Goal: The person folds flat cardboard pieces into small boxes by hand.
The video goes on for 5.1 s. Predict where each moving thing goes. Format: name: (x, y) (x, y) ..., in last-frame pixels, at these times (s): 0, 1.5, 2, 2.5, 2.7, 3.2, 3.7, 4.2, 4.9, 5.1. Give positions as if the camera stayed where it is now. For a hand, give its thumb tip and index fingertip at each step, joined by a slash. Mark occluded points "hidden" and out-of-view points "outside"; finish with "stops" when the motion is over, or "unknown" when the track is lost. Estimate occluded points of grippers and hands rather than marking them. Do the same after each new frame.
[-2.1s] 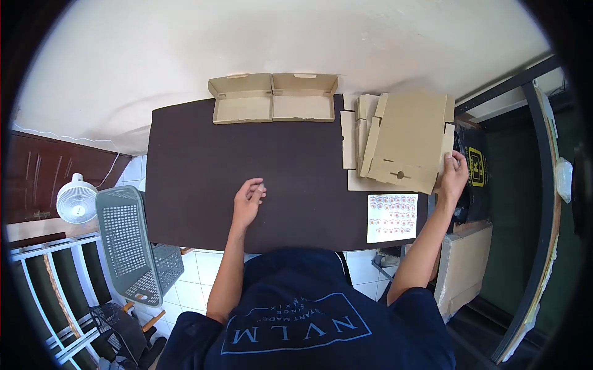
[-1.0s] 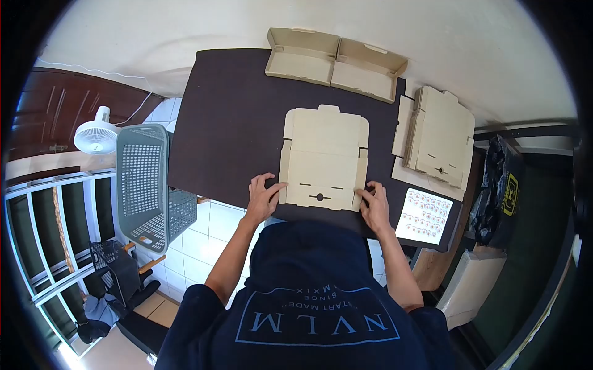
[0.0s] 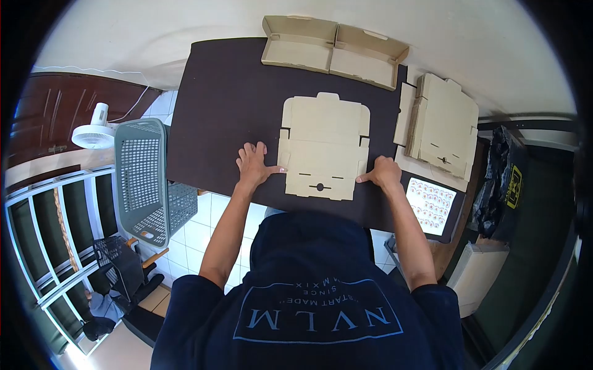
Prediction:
left hand: (284, 172)/(265, 153) (299, 201)/(293, 184) (297, 202)/(294, 183) (311, 191)/(297, 174) (309, 189)/(294, 170) (294, 189)/(284, 174) (297, 174)/(289, 163) (313, 179)/(295, 153) (284, 151)/(272, 133) (283, 144)/(278, 134)
right hand: (359, 182)/(378, 169) (341, 203)/(344, 184) (345, 193)/(348, 189) (327, 189)/(342, 167) (333, 190)/(351, 165) (349, 192)/(359, 172) (350, 172)/(353, 160) (333, 177)/(350, 152) (358, 151)/(372, 135) (360, 147)/(368, 138)

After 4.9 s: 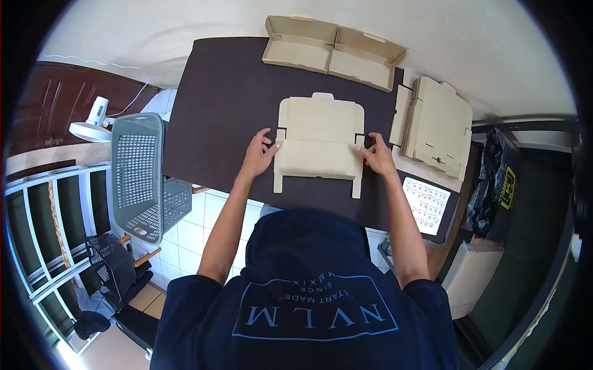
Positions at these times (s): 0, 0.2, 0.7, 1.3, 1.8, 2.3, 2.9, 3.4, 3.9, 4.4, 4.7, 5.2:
left hand: (282, 148)/(270, 131) (281, 142)/(276, 131) (285, 157)/(281, 141) (301, 179)/(296, 161) (335, 177)/(344, 157) (343, 154)/(350, 138) (342, 154)/(348, 140) (277, 166)/(270, 154) (290, 168)/(284, 151) (291, 168)/(288, 150) (289, 178)/(285, 161) (296, 178)/(285, 162)
right hand: (354, 149)/(369, 135) (357, 146)/(364, 138) (356, 161)/(361, 147) (356, 169)/(373, 158) (353, 172)/(356, 155) (347, 161)/(351, 147) (355, 188)/(357, 181) (307, 166)/(303, 154) (301, 163)/(293, 144) (291, 150)/(296, 136) (293, 153)/(297, 137) (296, 151)/(301, 138)

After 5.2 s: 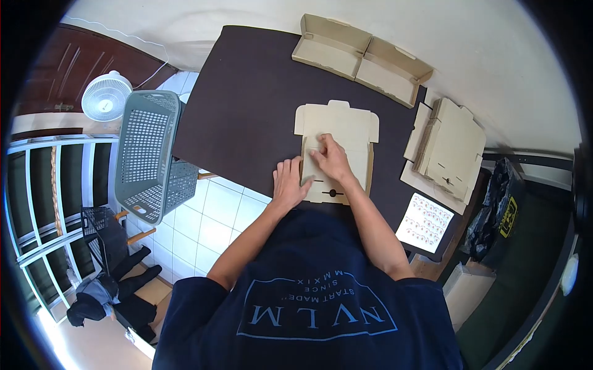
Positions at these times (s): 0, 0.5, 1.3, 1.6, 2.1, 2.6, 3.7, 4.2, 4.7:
brown cardboard box blank: (336, 152) (336, 153) (335, 153) (334, 171) (333, 176) (334, 177) (332, 177) stops
left hand: (310, 178)/(301, 161) (298, 163)/(293, 148) (302, 138)/(301, 135) (293, 149)/(298, 144) (310, 170)/(307, 152) (303, 174)/(306, 159) (311, 175)/(306, 155) (313, 188)/(306, 157) (313, 165)/(308, 140)
right hand: (313, 152)/(320, 140) (368, 149)/(377, 147) (374, 145)/(374, 142) (389, 149)/(382, 152) (366, 162)/(364, 155) (297, 171)/(306, 152) (339, 180)/(356, 160) (344, 194)/(356, 162) (328, 173)/(343, 149)

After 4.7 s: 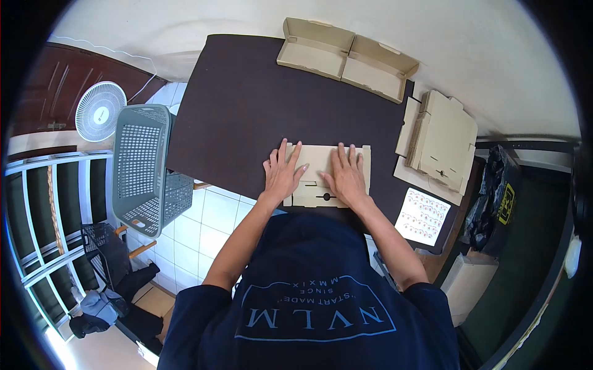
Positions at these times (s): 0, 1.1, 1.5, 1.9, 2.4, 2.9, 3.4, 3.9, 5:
left hand: (305, 168)/(299, 144) (298, 157)/(289, 151) (289, 154)/(288, 161) (296, 135)/(294, 134) (338, 162)/(336, 135) (336, 157)/(335, 136) (304, 127)/(296, 116) (306, 135)/(295, 124) (319, 146)/(309, 118)
right hand: (321, 175)/(333, 150) (357, 162)/(369, 156) (362, 158)/(367, 156) (363, 135)/(369, 132) (349, 133)/(360, 127) (357, 153)/(365, 144) (319, 156)/(328, 135) (318, 156)/(327, 135) (326, 128)/(323, 118)

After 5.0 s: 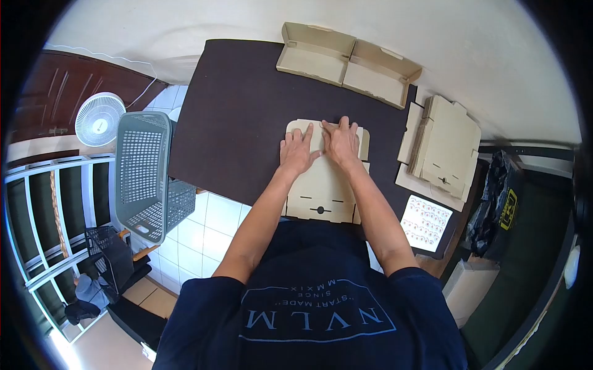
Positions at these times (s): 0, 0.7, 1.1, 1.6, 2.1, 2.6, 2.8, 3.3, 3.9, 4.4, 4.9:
brown cardboard box blank: (325, 171) (327, 173) (328, 187) (328, 189) (328, 171) (329, 171) (329, 172) (328, 170) (328, 167) stops
left hand: (320, 154)/(310, 125) (303, 144)/(298, 122) (304, 181)/(317, 170) (304, 182)/(314, 168) (293, 170)/(274, 155) (281, 203)/(287, 189) (280, 203)/(290, 198) (290, 192)/(295, 186) (302, 196)/(300, 193) (306, 191)/(300, 190) (309, 201)/(305, 195)
right hand: (327, 136)/(325, 126) (361, 142)/(362, 131) (361, 178)/(356, 164) (347, 170)/(358, 157) (367, 187)/(382, 180) (363, 220)/(362, 204) (367, 215)/(362, 205) (363, 199)/(358, 198) (345, 206)/(350, 203) (343, 199)/(352, 197) (343, 207)/(344, 199)

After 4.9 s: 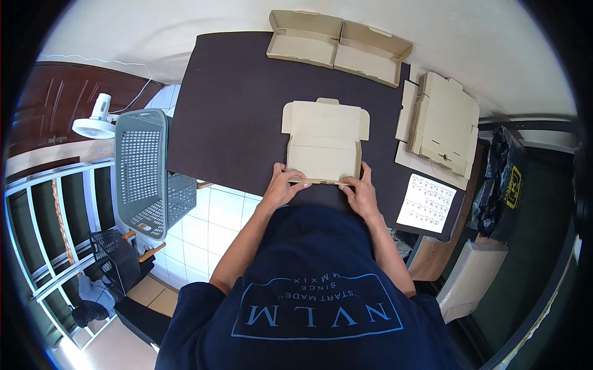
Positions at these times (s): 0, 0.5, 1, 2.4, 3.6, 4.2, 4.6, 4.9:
brown cardboard box blank: (324, 143) (324, 143) (324, 143) (346, 119) (370, 82) stops
flat brown cardboard box blank: (449, 124) (449, 124) (449, 124) (449, 124) (449, 124) (449, 125) (465, 129) (465, 123)
left hand: (308, 184)/(302, 178) (308, 183)/(303, 179) (286, 150)/(283, 151) (315, 100)/(313, 93) (319, 80)/(312, 71) (266, 141)/(266, 136) (288, 147)/(288, 141) (297, 142)/(300, 137)
right hand: (342, 188)/(343, 180) (339, 186)/(340, 180) (363, 153)/(369, 148) (379, 116)/(382, 114) (441, 106)/(447, 104) (473, 154)/(478, 155) (492, 158)/(495, 155) (500, 172)/(505, 165)

